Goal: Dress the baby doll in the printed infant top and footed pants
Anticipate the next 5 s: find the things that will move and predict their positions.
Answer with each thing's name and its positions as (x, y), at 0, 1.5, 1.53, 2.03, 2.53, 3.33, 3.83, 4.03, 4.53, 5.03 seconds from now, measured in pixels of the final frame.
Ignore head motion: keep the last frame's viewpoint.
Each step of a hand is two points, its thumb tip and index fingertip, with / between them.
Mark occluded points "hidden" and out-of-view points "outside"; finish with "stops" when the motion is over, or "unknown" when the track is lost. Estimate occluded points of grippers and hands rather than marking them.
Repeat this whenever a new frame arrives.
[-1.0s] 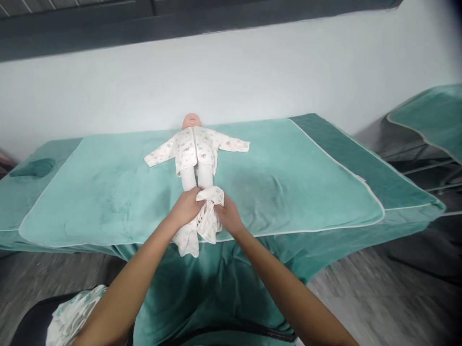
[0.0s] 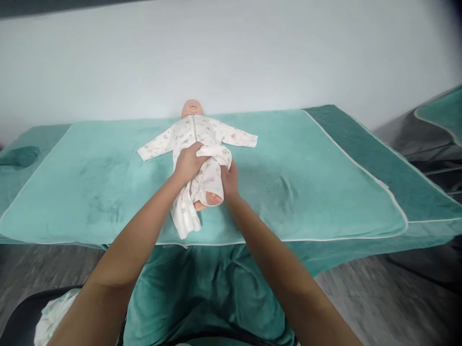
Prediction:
printed white infant pants: (202, 185) (196, 167) (196, 166) (198, 176) (197, 172) (196, 193) (203, 212) (203, 210) (198, 203) (189, 190)
left hand: (209, 156)/(208, 153) (192, 145)/(194, 152) (191, 145)/(194, 153) (194, 158)/(194, 162) (190, 156)/(192, 160) (187, 183)/(188, 182) (183, 217)/(184, 216) (180, 211)/(182, 215) (174, 195)/(175, 200) (176, 162)/(175, 164)
right hand: (218, 165)/(214, 158) (198, 162)/(196, 162) (198, 159)/(196, 160) (200, 174)/(199, 170) (197, 164)/(192, 159) (193, 178)/(195, 180) (199, 189)/(204, 190) (198, 188)/(206, 184) (191, 185)/(202, 182) (192, 184)/(202, 179)

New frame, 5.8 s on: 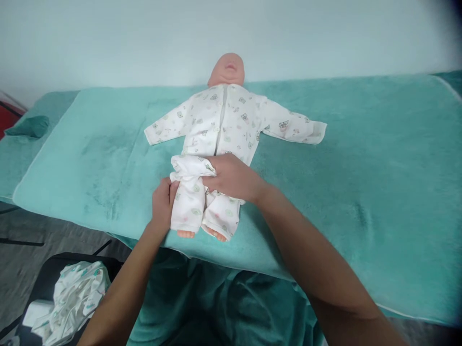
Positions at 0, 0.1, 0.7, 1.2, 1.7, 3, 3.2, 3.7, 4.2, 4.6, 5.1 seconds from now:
printed white infant pants: (202, 195) (202, 193) (208, 199) (208, 199) (208, 199) (201, 206) (203, 201) (208, 183) (214, 179) stops
printed white infant top: (224, 121) (224, 121) (224, 121) (223, 118) (227, 136) (217, 119) stops
left hand: (177, 181)/(176, 188) (177, 172)/(174, 179) (187, 147)/(183, 144) (202, 159)/(200, 154) (151, 150)/(143, 148) (182, 186)/(178, 181) (182, 178)/(175, 177) (187, 133)/(181, 138) (194, 147)/(194, 140) (194, 155)/(197, 145) (198, 135)/(190, 140)
right hand: (209, 178)/(206, 180) (207, 178)/(204, 180) (228, 139)/(233, 144) (224, 150)/(224, 154) (309, 153)/(316, 159) (237, 196)/(241, 194) (237, 185)/(243, 186) (247, 148)/(256, 148) (242, 141)/(249, 140) (241, 149)/(244, 147) (240, 139)/(251, 140)

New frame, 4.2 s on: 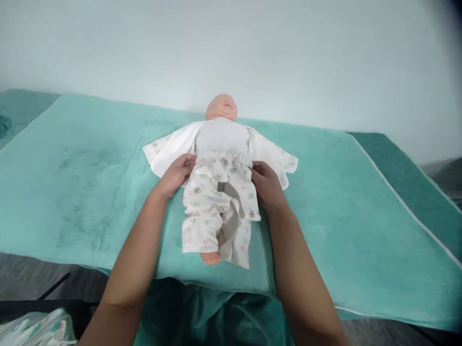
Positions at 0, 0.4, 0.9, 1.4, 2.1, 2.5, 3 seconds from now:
left hand: (199, 170)/(199, 164) (201, 179)/(202, 169) (207, 162)/(196, 164) (203, 162)/(197, 161) (202, 161)/(197, 162) (206, 134)/(198, 138) (202, 140)/(200, 144)
right hand: (243, 169)/(247, 168) (244, 177)/(244, 175) (243, 168)/(251, 169) (245, 167)/(243, 162) (242, 162)/(250, 163) (241, 133)/(248, 141) (237, 142)/(240, 143)

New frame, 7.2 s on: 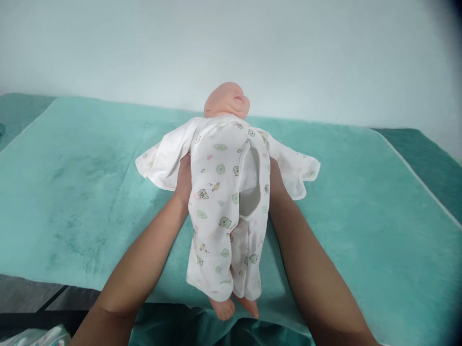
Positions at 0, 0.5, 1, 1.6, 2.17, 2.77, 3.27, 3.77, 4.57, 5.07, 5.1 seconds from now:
printed white infant pants: (227, 204) (228, 203) (226, 202) (226, 204) (227, 203) (226, 201) (224, 199) (220, 215) stops
baby doll: (228, 178) (228, 177) (228, 178) (227, 180) (228, 180) (227, 179) (225, 182) (221, 193) stops
right hand: (248, 161)/(247, 165) (249, 159)/(247, 164) (248, 158)/(245, 162) (246, 157)/(243, 158) (248, 157)/(244, 159) (246, 157)/(245, 161) (253, 171)/(253, 158) (246, 289)/(244, 267) (213, 288)/(218, 276) (220, 283)/(214, 281) (221, 285)/(215, 283)

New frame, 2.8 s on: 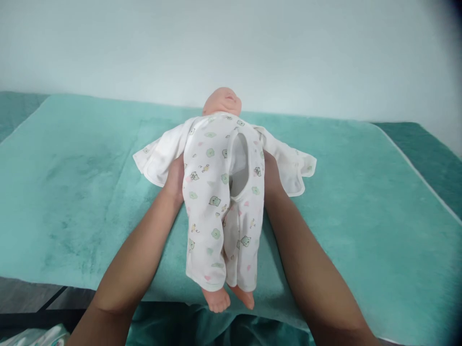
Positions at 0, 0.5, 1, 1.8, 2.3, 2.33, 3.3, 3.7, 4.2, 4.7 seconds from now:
printed white infant pants: (223, 198) (221, 192) (216, 197) (216, 195) (214, 194) (215, 194) (215, 199) (214, 198) (215, 196) (213, 202)
baby doll: (224, 175) (221, 178) (218, 191) stops
left hand: (198, 154)/(202, 161) (191, 170)/(197, 160) (190, 284)/(186, 258) (201, 287)/(198, 260) (202, 289)/(193, 263) (202, 288)/(192, 262) (192, 286)/(188, 278) (192, 285)/(189, 263) (200, 280)/(188, 250) (194, 280)/(193, 262)
right hand: (243, 152)/(242, 156) (251, 166)/(250, 154) (244, 285)/(242, 263) (211, 285)/(216, 273) (218, 280)/(211, 278) (218, 282)/(212, 280) (220, 291)/(213, 293) (235, 301)/(229, 289) (249, 291)/(243, 281) (241, 325)/(233, 318)

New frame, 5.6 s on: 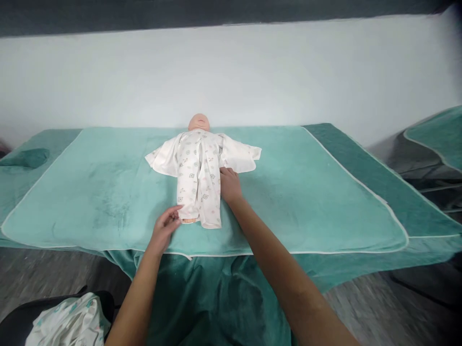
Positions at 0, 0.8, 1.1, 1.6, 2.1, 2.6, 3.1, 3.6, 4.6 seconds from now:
left hand: (180, 218)/(181, 207) (184, 176)/(186, 174) (192, 179)/(194, 171) (184, 178)/(186, 183) (182, 181)/(184, 187) (164, 170)/(159, 168) (159, 174)/(158, 167) (157, 169)/(157, 169) (166, 154)/(166, 153)
right hand: (216, 178)/(214, 179) (214, 180)/(213, 180) (217, 178)/(215, 181) (218, 180)/(218, 187) (227, 184)/(222, 185) (242, 161)/(246, 162) (196, 172)/(189, 164) (223, 179)/(221, 168) (234, 191)/(229, 180)

